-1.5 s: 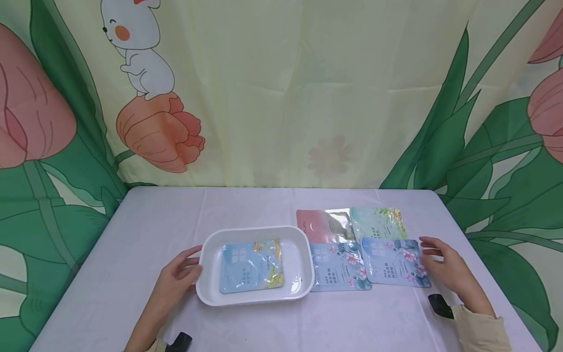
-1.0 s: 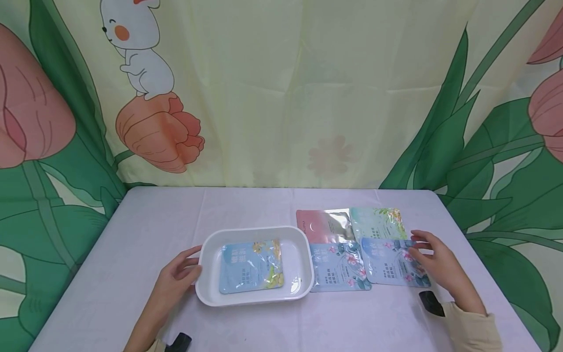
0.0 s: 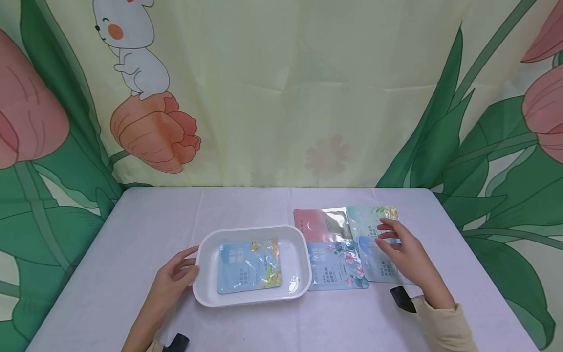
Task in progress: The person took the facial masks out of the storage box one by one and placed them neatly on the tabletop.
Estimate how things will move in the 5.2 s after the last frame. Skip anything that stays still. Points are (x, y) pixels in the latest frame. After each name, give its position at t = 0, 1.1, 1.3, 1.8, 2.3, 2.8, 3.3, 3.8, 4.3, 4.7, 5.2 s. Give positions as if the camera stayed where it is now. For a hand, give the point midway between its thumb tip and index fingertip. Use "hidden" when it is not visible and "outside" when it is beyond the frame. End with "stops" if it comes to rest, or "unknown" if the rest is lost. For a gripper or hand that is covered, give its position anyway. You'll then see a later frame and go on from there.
right hand: (381, 231) (333, 237) (325, 238) (309, 243) (295, 248) (280, 254) (274, 258) (270, 259) (270, 260) stops

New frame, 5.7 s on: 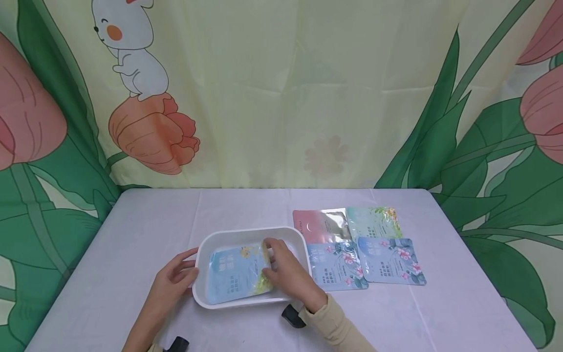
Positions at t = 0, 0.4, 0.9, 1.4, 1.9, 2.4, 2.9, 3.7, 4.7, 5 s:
light blue facial mask packet with yellow flowers: (240, 273) (241, 271) (239, 271) (238, 272) (242, 271) (247, 269) (257, 263) (278, 256) (306, 253) (314, 252)
right hand: (266, 257) (268, 254) (265, 255) (261, 256) (263, 254) (268, 251) (280, 246) (302, 240) (334, 238) (342, 239)

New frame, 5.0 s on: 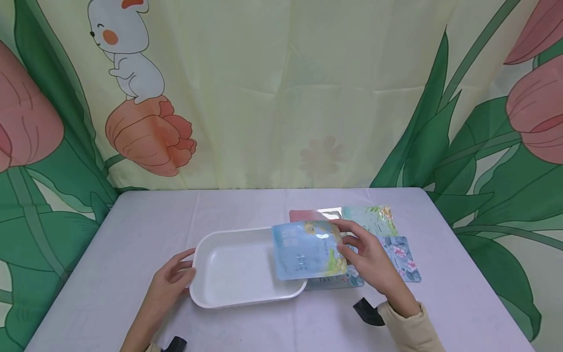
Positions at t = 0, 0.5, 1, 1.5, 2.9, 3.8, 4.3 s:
light blue facial mask packet with yellow flowers: (309, 250) (321, 250) (333, 250) (346, 252) (350, 277) (342, 305) (340, 309)
right hand: (337, 237) (350, 238) (363, 239) (376, 241) (375, 261) (363, 289) (362, 297)

